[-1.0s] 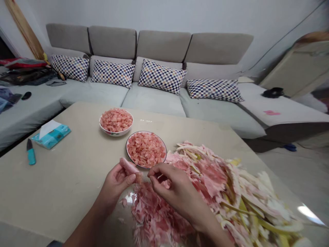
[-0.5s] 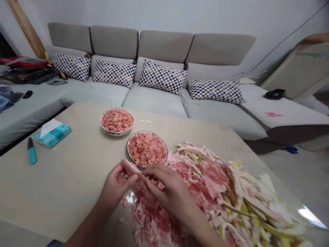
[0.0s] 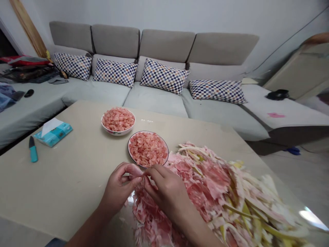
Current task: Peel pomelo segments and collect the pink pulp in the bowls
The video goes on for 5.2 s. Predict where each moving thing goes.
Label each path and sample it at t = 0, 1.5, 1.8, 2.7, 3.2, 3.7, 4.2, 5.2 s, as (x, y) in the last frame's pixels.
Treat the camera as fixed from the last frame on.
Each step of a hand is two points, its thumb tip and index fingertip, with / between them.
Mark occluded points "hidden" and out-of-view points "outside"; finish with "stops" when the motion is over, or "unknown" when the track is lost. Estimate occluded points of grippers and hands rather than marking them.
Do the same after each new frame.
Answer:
pink pomelo segment: (134, 171) (131, 170) (130, 169) (129, 169) (127, 168) (128, 168) (127, 170) (128, 177)
left hand: (140, 178)/(139, 176) (137, 177)/(130, 156) (136, 176)/(130, 160) (137, 175)/(130, 162) (133, 172)/(126, 158) (130, 168)/(131, 168) (140, 175)/(140, 171) (141, 178)/(140, 177)
right hand: (147, 177)/(144, 178) (143, 181)/(141, 172) (141, 180)/(140, 176) (144, 176)/(137, 172) (144, 171)/(140, 167) (147, 166)/(144, 161) (140, 172)/(140, 171) (143, 177)/(142, 177)

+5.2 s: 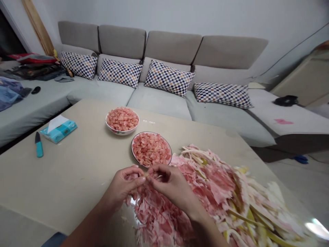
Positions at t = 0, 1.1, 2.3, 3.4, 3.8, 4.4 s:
pink pomelo segment: (132, 176) (130, 170) (129, 143) (112, 168) (112, 169) (118, 172)
left hand: (145, 177)/(144, 177) (146, 177)/(146, 176) (141, 145)/(140, 143) (119, 161)/(119, 157) (120, 164)/(121, 160) (128, 168)/(127, 164)
right hand: (147, 176)/(146, 176) (153, 179)/(149, 178) (176, 154)/(172, 152) (167, 163)/(168, 163) (166, 154)/(168, 150) (173, 149)/(174, 146)

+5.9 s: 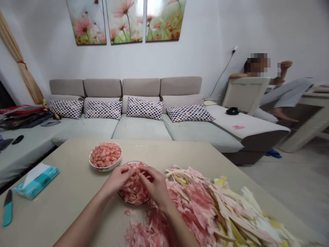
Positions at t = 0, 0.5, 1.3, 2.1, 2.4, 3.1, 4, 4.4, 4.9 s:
pink pomelo segment: (126, 172) (128, 173) (125, 176) (124, 173) (124, 173) (119, 172) (116, 172) stops
left hand: (137, 167)/(138, 174) (137, 174)/(139, 170) (136, 174)/(136, 172) (134, 169)/(134, 167) (133, 169)/(134, 167) (130, 167)/(132, 166) (127, 166)/(126, 170) (128, 167)/(127, 171) (130, 171)/(130, 172)
right hand: (140, 174)/(137, 169) (141, 175)/(135, 172) (138, 175)/(138, 173) (144, 175)/(138, 169) (142, 181)/(137, 173) (130, 174)/(130, 167) (135, 170)/(131, 170) (137, 170)/(131, 169) (130, 174)/(127, 173)

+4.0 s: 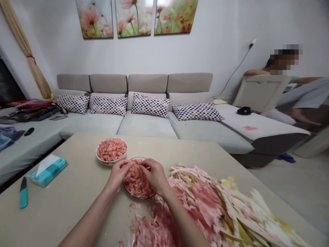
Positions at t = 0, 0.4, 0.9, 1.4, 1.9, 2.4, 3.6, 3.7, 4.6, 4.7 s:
pink pomelo segment: (123, 167) (123, 167) (125, 169) (122, 166) (120, 164) (117, 163) hidden hidden (90, 225) (102, 212)
dark-rimmed plate of pulp: (140, 179) (140, 179) (140, 179) (140, 179) (140, 179) (140, 177) (143, 163) stops
white bowl of pulp: (112, 151) (112, 151) (112, 151) (112, 151) (112, 151) (112, 151) hidden hidden (108, 170) (108, 170)
left hand: (134, 161)/(133, 165) (135, 163)/(134, 166) (137, 166)/(137, 167) (136, 164)/(135, 164) (136, 165)/(139, 161) (125, 161)/(124, 160) unknown
right hand: (142, 165)/(137, 165) (143, 165)/(138, 165) (137, 169)/(134, 168) (145, 164)/(143, 163) (145, 166)/(140, 163) (152, 167)/(147, 168) (150, 182)/(154, 176) (145, 186)/(149, 180) (124, 200)/(121, 199) (123, 192)/(120, 192)

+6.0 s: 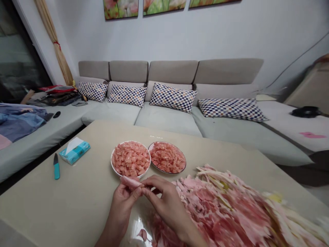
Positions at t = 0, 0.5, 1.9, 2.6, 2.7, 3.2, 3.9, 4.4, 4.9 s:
pink pomelo segment: (131, 183) (131, 182) (126, 178) (127, 179) (127, 179) (128, 179) (125, 178) (123, 178) (121, 180)
left hand: (141, 187)/(139, 182) (137, 183)/(135, 187) (133, 181)/(133, 175) (132, 179)/(132, 176) (132, 179)/(132, 175) (131, 180)/(132, 176) (130, 179)/(129, 176) (131, 179)/(128, 175) (133, 181)/(128, 174)
right hand: (142, 188)/(138, 187) (144, 182)/(139, 182) (135, 186)/(135, 182) (139, 183)/(134, 181) (139, 180)/(135, 179) (139, 176)/(138, 183) (142, 175)/(140, 175) (142, 174)/(140, 173) (134, 184)/(135, 180)

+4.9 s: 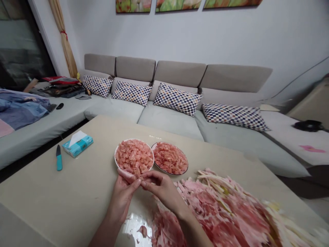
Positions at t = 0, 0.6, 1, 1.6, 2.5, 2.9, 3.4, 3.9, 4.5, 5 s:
pink pomelo segment: (127, 176) (129, 162) (134, 144) (137, 148) (135, 144) (131, 142) (128, 173) stops
left hand: (140, 179)/(133, 172) (142, 163)/(134, 154) (143, 150)/(135, 145) (148, 155)/(139, 145) (143, 151)/(137, 146) (141, 144)/(135, 144) (128, 169)/(126, 171) (130, 172)/(131, 174) (133, 175)/(132, 169) (129, 172)/(129, 169)
right hand: (141, 182)/(141, 178) (143, 170)/(144, 169) (149, 158)/(149, 158) (148, 158)/(149, 155) (149, 162)/(145, 159) (146, 159)/(143, 153) (146, 162)/(140, 160) (138, 180)/(136, 175) (138, 175)/(136, 173) (141, 170)/(138, 168)

